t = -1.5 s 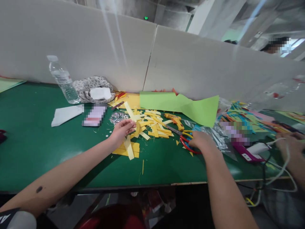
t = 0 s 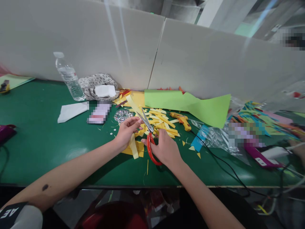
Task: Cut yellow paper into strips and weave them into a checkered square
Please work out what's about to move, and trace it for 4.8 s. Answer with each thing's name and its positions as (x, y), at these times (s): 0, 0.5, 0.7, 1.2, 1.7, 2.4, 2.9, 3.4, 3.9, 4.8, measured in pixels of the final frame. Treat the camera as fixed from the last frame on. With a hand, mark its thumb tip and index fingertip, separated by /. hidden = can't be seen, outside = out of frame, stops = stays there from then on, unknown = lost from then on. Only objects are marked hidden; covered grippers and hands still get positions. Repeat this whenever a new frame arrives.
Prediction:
left hand: (142, 121)/(141, 121) (143, 121)/(141, 121) (143, 120)/(141, 120) (142, 121)/(141, 120) (142, 120)/(141, 121) (139, 117)/(138, 116) (137, 115)/(135, 117) (138, 116)/(137, 117) (139, 117)/(138, 118) (142, 120)/(140, 121)

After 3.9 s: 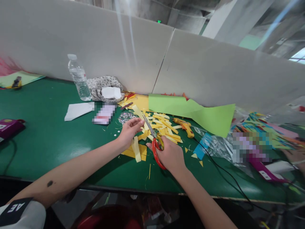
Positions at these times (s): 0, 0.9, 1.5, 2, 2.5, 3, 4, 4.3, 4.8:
scissors with red and yellow handles: (155, 137) (155, 137) (155, 137) (155, 136) (155, 136) (155, 136) (166, 133) (170, 134) (165, 134)
pale yellow paper strip: (140, 118) (141, 119) (141, 119) (142, 118) (142, 120) (142, 120) (151, 127) (153, 130) (149, 132)
left hand: (144, 121)/(143, 122) (147, 124)/(145, 125) (147, 123)/(145, 124) (146, 123)/(144, 124) (147, 125)/(145, 126) (147, 125)/(145, 125) (152, 132)/(150, 132) (153, 132)/(151, 133) (149, 126)/(147, 129)
right hand: (151, 142)/(160, 145) (150, 142)/(161, 145) (150, 141)/(161, 146) (150, 141)/(161, 144) (150, 141)/(161, 142) (150, 140)/(161, 144) (153, 138)/(161, 138) (154, 139)/(163, 137) (151, 141)/(160, 137)

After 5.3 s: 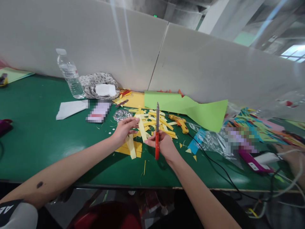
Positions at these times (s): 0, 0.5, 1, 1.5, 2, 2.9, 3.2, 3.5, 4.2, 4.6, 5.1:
scissors with red and yellow handles: (157, 132) (159, 131) (159, 131) (159, 131) (158, 131) (160, 131) (159, 131) (151, 134) stops
left hand: (140, 120)/(138, 121) (139, 119)/(138, 121) (139, 119)/(138, 121) (139, 119)/(138, 121) (139, 119)/(137, 119) (144, 125)/(142, 126) (141, 122)/(139, 123) stops
right hand: (144, 141)/(153, 136) (145, 141)/(154, 136) (146, 140)/(154, 135) (145, 141)/(155, 136) (145, 142)/(153, 136) (146, 139)/(155, 136) (149, 137)/(159, 134) (145, 141)/(155, 137) (145, 139)/(156, 140) (145, 139)/(158, 141) (146, 139)/(158, 141)

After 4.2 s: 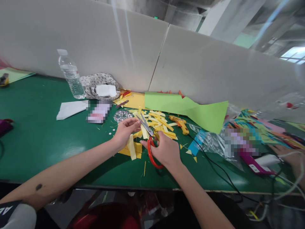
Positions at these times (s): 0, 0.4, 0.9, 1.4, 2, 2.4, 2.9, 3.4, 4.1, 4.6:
scissors with red and yellow handles: (152, 135) (152, 135) (152, 135) (154, 135) (153, 135) (153, 135) (152, 135) (153, 135) (163, 130) (170, 136)
pale yellow paper strip: (143, 130) (143, 130) (143, 130) (143, 130) (144, 132) (145, 132) (145, 132) (147, 137) (143, 130) (145, 135)
left hand: (141, 122)/(139, 122) (141, 122)/(139, 122) (141, 122)/(139, 123) (141, 123)/(140, 124) (143, 125)/(142, 126) (143, 125)/(141, 126) (143, 125)/(140, 126) (147, 130)/(145, 131) (142, 124)/(139, 124) (146, 129)/(143, 129)
right hand: (145, 140)/(156, 141) (146, 140)/(158, 142) (146, 139)/(158, 142) (148, 139)/(160, 141) (149, 140)/(159, 139) (149, 139)/(158, 140) (149, 139)/(157, 140) (151, 138)/(159, 138) (161, 132)/(171, 128) (155, 137)/(154, 137)

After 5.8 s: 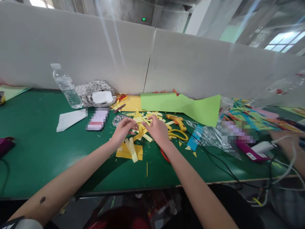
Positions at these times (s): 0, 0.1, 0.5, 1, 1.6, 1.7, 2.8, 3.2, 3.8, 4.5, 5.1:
pale yellow paper strip: (133, 151) (133, 151) (133, 145) (135, 125) (142, 118) (143, 119) (153, 150) (159, 144) (170, 163) stops
left hand: (137, 121)/(134, 123) (134, 121)/(132, 122) (123, 144)/(120, 139) (124, 150)/(120, 144) (127, 144)/(125, 136) (132, 132)/(133, 140) (108, 151)/(106, 154) (122, 144)/(125, 138) (121, 151)/(129, 145) (121, 149)/(127, 142) (123, 147)/(124, 145)
right hand: (142, 122)/(148, 121) (132, 133)/(141, 135) (132, 152)/(141, 149) (130, 130)/(133, 130) (145, 118)/(144, 117) (142, 121)/(142, 121) (160, 160)/(160, 158) (156, 150)/(159, 141) (143, 148)/(140, 139) (135, 151)/(133, 145) (129, 158)/(134, 146)

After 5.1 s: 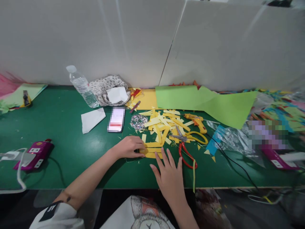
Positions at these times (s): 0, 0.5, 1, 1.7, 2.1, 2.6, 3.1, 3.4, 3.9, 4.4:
pale yellow paper strip: (194, 176) (194, 176) (194, 176) (198, 166) (202, 167) (179, 159) (175, 157) (173, 157) (165, 156) (163, 159)
left hand: (146, 156)/(146, 151) (145, 156)/(147, 148) (145, 154)/(146, 148) (146, 157)/(145, 152) (149, 159)/(147, 150) (148, 156)/(148, 148) (145, 152)/(146, 151) (146, 148)/(144, 148) (148, 153)/(149, 148) (142, 140)/(149, 145)
right hand: (152, 165)/(155, 153) (147, 164)/(152, 151) (140, 167)/(142, 153) (202, 176)/(187, 164) (201, 170)/(194, 162) (180, 161)/(175, 155) (174, 174)/(169, 166) (169, 173)/(163, 164) (163, 172)/(158, 166) (158, 164)/(157, 168)

